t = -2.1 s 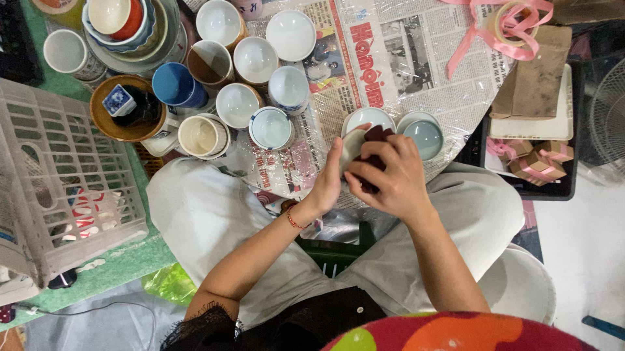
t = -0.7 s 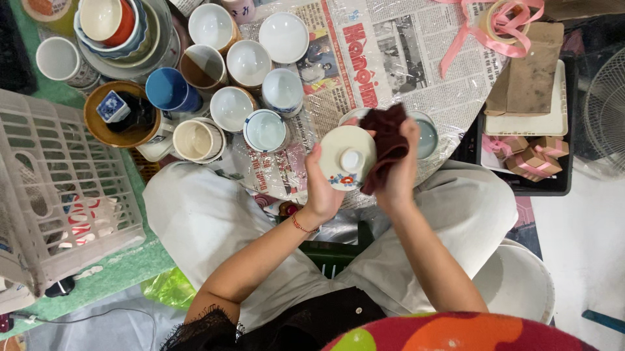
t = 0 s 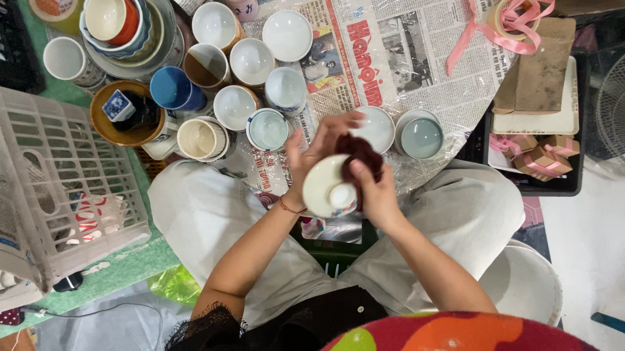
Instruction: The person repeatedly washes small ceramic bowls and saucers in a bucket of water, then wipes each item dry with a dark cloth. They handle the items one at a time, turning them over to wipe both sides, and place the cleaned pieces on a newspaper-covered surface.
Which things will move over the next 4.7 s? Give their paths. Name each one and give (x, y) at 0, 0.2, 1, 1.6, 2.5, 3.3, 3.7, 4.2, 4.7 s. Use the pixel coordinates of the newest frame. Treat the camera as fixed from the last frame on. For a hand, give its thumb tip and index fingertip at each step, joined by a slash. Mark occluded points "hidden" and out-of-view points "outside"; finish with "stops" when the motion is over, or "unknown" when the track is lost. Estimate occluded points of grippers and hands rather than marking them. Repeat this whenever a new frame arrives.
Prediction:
cream ceramic lid with flower motif: (332, 186) (335, 191) (375, 164) (379, 195) (364, 186) (378, 183) (366, 146) (372, 144) (357, 121)
dark maroon cloth: (360, 162) (363, 168) (407, 149) (387, 177) (381, 164) (395, 161) (397, 136) (405, 134) (391, 140)
left hand: (322, 153)/(350, 140) (345, 142)/(390, 152) (354, 157)/(360, 156) (358, 191)/(355, 188) (351, 165)/(346, 172) (355, 167)/(357, 175) (341, 139)/(349, 146) (346, 144)/(358, 148) (338, 140)/(342, 136)
right hand: (354, 161)/(348, 156) (354, 166)/(349, 161) (393, 150)/(386, 130) (376, 187)/(366, 173) (371, 167)/(361, 153) (383, 165)/(376, 150) (393, 126)/(385, 121) (398, 129)/(391, 121) (372, 156)/(392, 132)

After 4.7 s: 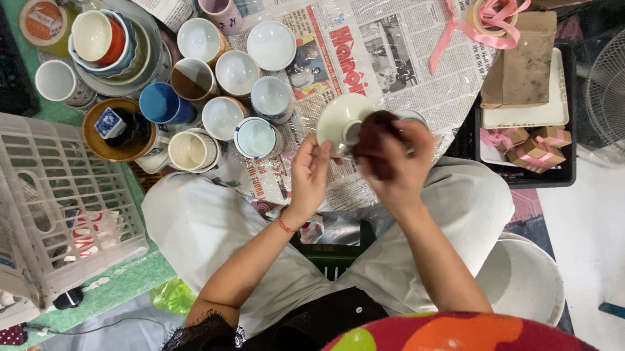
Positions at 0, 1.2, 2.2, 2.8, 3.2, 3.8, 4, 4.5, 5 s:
cream ceramic lid with flower motif: (347, 124) (332, 121) (346, 128) (320, 114) (350, 95) (294, 46) (292, 47) (287, 43) (287, 43)
dark maroon cloth: (378, 141) (366, 143) (414, 130) (322, 171) (284, 130) stops
blue-and-white ceramic lid: (356, 131) (356, 131) (356, 131) (356, 131) (356, 131) (356, 131) (356, 131) (356, 131) (412, 152)
left hand: (329, 144)/(334, 140) (324, 149)/(323, 147) (321, 142)/(332, 142) (293, 128)/(304, 121) (327, 132)/(328, 110) (345, 142)/(329, 111) (344, 143)/(334, 113) (358, 172)/(338, 123) (354, 165)/(348, 119)
right hand: (363, 158)/(380, 133) (352, 160)/(349, 129) (431, 125)/(421, 115) (326, 173)/(334, 147) (365, 107)/(365, 106) (312, 65)/(300, 53) (315, 71)/(301, 55) (357, 163)/(356, 104) (364, 167)/(376, 101)

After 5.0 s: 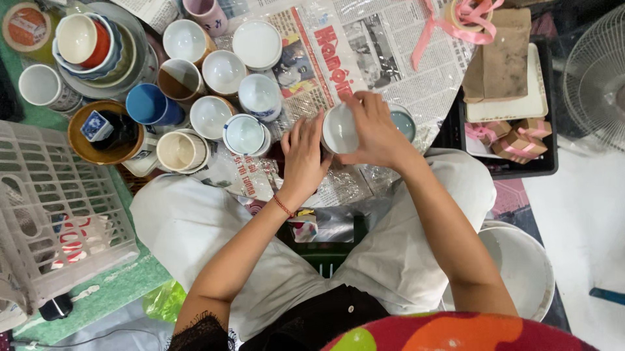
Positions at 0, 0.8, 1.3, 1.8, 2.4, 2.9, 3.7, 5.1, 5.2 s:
blue-and-white ceramic lid: (343, 129) (540, 269) (479, 247) (484, 244) (489, 241) (488, 240) (488, 242) (486, 244) (484, 247)
left hand: (331, 159)/(318, 113) (492, 261)/(486, 254) (443, 240)/(439, 235) (434, 228)/(431, 232) (435, 226)/(433, 228) (435, 226)/(433, 228) (451, 228)/(444, 228) (457, 228)/(448, 229) (452, 228)/(449, 232)
right hand: (339, 160)/(342, 93) (511, 262)/(509, 255) (448, 242)/(447, 235) (439, 256)/(460, 241) (439, 262)/(452, 240) (440, 242)/(451, 228) (453, 248)/(453, 251) (460, 246)/(455, 244) (456, 246)/(450, 244)

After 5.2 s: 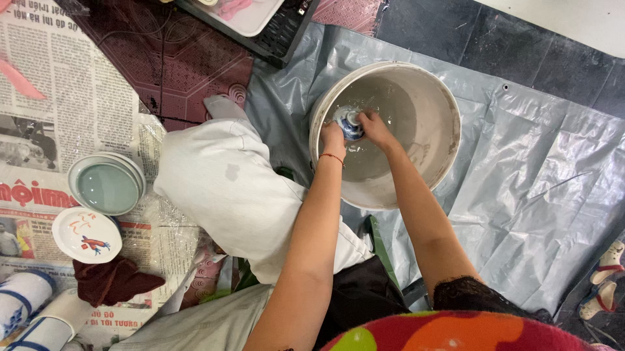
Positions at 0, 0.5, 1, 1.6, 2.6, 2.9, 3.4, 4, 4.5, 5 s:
dark maroon cloth: (112, 280) (112, 280) (112, 280) (112, 280) (112, 280) (112, 280) (140, 260) (170, 238) (173, 270) (159, 256)
blue-and-white ceramic lid: (349, 124) (348, 125) (343, 124) (348, 115) (377, 133) (387, 142) outside outside outside outside
left hand: (330, 114)/(335, 114) (342, 108)/(342, 113) (326, 118)/(336, 128) (328, 119)/(326, 125) (364, 116)/(366, 116) (377, 160)/(358, 128) outside outside/(63, 336) outside outside
right hand: (356, 113)/(355, 111) (360, 109)/(352, 118) (352, 115)/(342, 118) (355, 99)/(352, 100) (390, 126)/(394, 137) (417, 128)/(393, 122) outside outside outside outside

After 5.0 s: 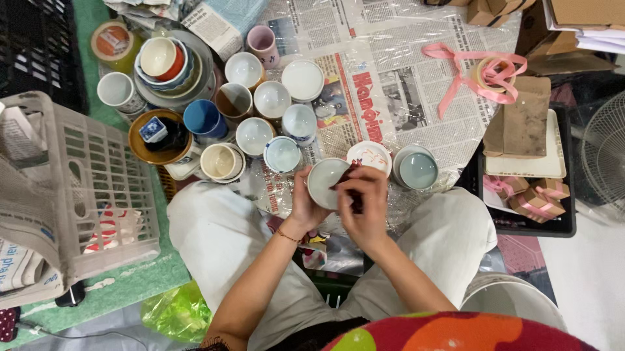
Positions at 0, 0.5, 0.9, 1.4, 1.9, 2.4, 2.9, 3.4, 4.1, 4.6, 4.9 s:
dark maroon cloth: (353, 185) (393, 176) (347, 175) (341, 190) (388, 185) (381, 188) (372, 188) (353, 180) (355, 173) (361, 174) (360, 187)
blue-and-white ceramic lid: (330, 183) (344, 184) (326, 185) (329, 180) (333, 175) (354, 201) (347, 185) (336, 203) (339, 194) (332, 184) (332, 187)
left hand: (306, 167)/(341, 166) (325, 164)/(353, 165) (320, 166)/(348, 161) (319, 172)/(345, 157) (309, 166)/(331, 150) (348, 192)/(354, 163) (329, 180)/(351, 160) (327, 192)/(344, 191) (320, 179)/(340, 174) (311, 170)/(340, 154) (311, 177)/(332, 157)
right hand: (343, 190)/(345, 184) (403, 188)/(409, 203) (344, 197)/(344, 180) (330, 195)/(338, 179) (391, 180)/(402, 158) (364, 200)/(375, 179) (358, 209)/(364, 198) (337, 193)/(349, 181) (367, 166)/(370, 163) (354, 178)/(359, 172) (355, 184)/(358, 182)

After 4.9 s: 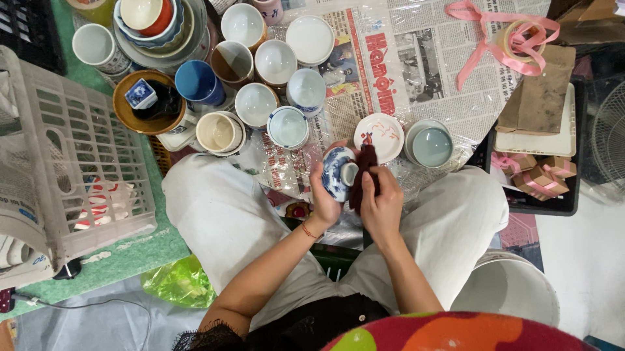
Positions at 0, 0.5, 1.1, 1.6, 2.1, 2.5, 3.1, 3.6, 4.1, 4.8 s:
dark maroon cloth: (364, 174) (355, 186) (361, 181) (361, 181) (352, 178) (373, 170) (366, 172) (366, 181) (366, 175) (400, 184)
left hand: (320, 161)/(344, 142) (336, 177)/(339, 142) (326, 167)/(353, 146) (322, 161)/(346, 150) (337, 168)/(361, 158) (332, 156)/(357, 143) (307, 144)/(345, 130) (324, 153)/(358, 140) (332, 160)/(360, 145) (323, 154)/(357, 127)
right hand: (366, 173)/(370, 171) (351, 191)/(360, 188) (361, 163)/(366, 163) (353, 184)/(364, 186) (342, 156)/(358, 150) (365, 159)/(376, 151) (355, 179)/(367, 171) (359, 180)/(365, 171) (364, 197)/(359, 182) (434, 166)/(406, 154)

